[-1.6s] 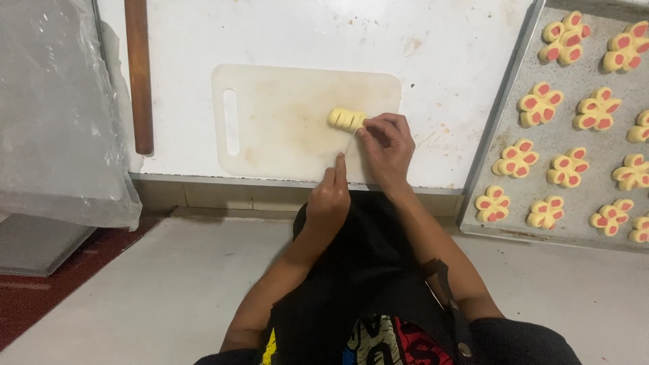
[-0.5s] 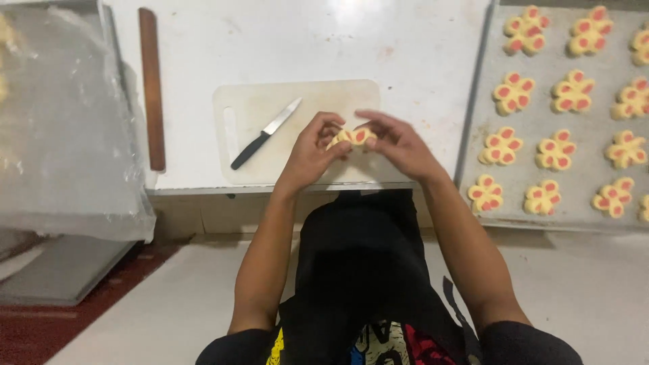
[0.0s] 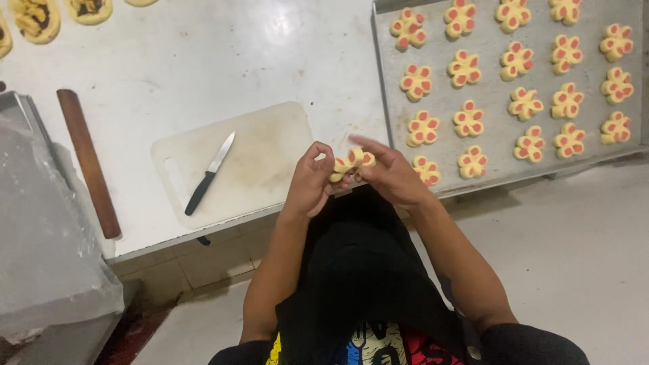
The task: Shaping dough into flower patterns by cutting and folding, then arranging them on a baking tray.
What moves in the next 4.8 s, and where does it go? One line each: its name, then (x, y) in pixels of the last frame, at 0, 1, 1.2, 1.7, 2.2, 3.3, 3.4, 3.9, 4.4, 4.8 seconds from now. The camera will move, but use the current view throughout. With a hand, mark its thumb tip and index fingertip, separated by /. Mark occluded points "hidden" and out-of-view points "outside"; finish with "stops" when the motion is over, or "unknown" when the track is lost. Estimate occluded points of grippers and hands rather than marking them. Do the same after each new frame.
yellow sausage-filled dough piece: (351, 163) (548, 121) (577, 102) (595, 93) outside (648, 116) outside outside outside outside
left hand: (333, 157)/(332, 158) (544, 140)/(530, 133) (580, 119)/(566, 109) (598, 105)/(564, 101) (638, 90)/(623, 103) outside/(630, 108) outside outside outside outside
right hand: (358, 173)/(350, 139) (539, 130)/(539, 119) (567, 111)/(560, 103) (583, 106)/(577, 87) outside (638, 122)/(647, 96) outside outside outside outside

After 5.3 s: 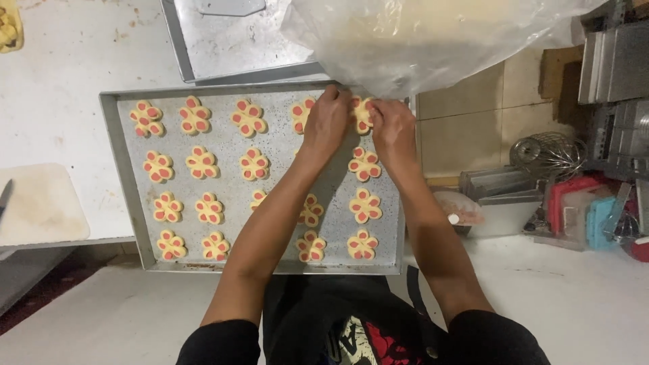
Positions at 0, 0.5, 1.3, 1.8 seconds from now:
left hand: (350, 117)/(349, 104) (352, 112)/(354, 103) (352, 116)/(345, 119) (318, 156)/(321, 147)
right hand: (372, 109)/(369, 104) (374, 119)/(369, 108) (357, 107)/(347, 102) (329, 150)/(350, 108)

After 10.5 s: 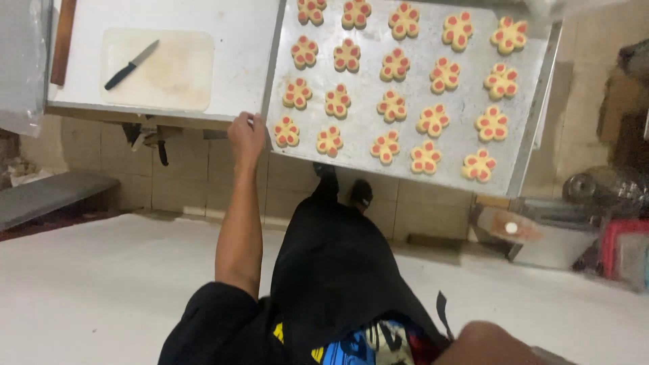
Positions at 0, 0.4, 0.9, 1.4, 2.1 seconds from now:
yellow sausage-filled dough piece: (509, 35) (509, 35) (509, 35) (509, 35) (476, 31)
metal baking tray of dough flowers: (402, 81) (402, 81) (402, 81) (376, 88) (364, 82)
left hand: (255, 115)/(255, 120) (246, 115)/(247, 118) (249, 110)/(250, 118) (265, 101)/(265, 106) (267, 97)/(261, 107)
right hand: (526, 172)/(576, 160) (384, 129)/(415, 111) (382, 193)/(417, 200) (401, 174)/(394, 168) (402, 197)/(399, 175)

